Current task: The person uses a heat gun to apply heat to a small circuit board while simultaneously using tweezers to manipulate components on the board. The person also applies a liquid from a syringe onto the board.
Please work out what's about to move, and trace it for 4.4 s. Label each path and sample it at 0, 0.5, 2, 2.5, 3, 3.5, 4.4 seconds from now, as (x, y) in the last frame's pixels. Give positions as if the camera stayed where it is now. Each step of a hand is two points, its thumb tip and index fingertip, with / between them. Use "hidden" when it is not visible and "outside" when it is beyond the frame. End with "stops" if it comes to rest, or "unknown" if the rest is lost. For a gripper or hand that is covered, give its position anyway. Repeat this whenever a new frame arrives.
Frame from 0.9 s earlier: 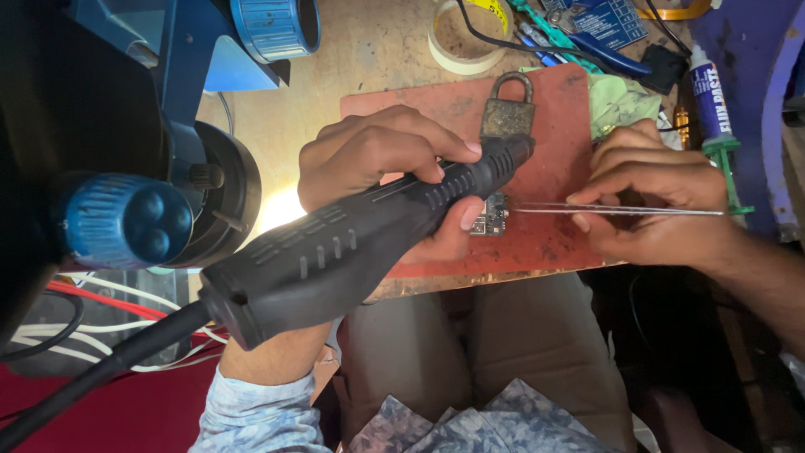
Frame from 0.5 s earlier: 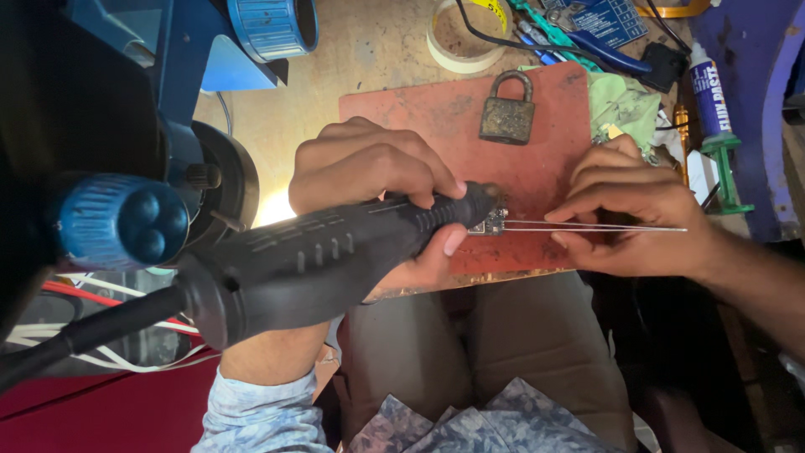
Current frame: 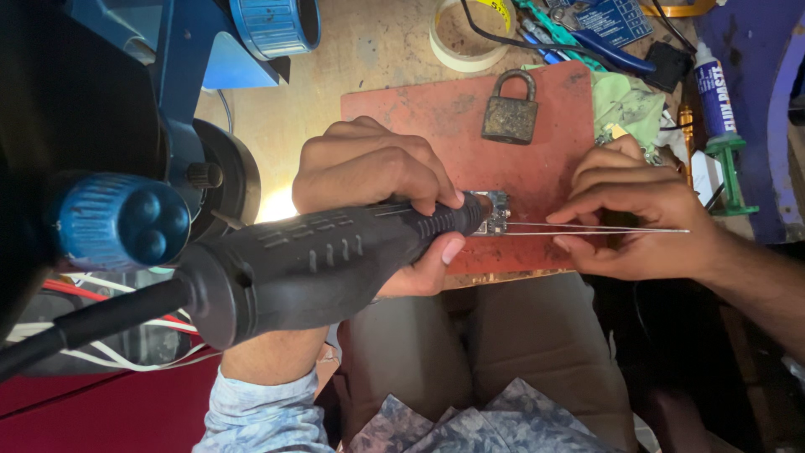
black heat gun: (330, 260) (334, 262) (523, 13) (354, 143) (404, 213) (401, 221) (410, 235)
metal tweezers: (596, 229) (585, 230) stops
left hand: (465, 244)/(421, 208) (465, 247)/(432, 208) (575, 82)/(561, 13) (468, 192)/(433, 162) (501, 232)/(478, 197) (496, 235)/(476, 199) (508, 239)/(487, 202)

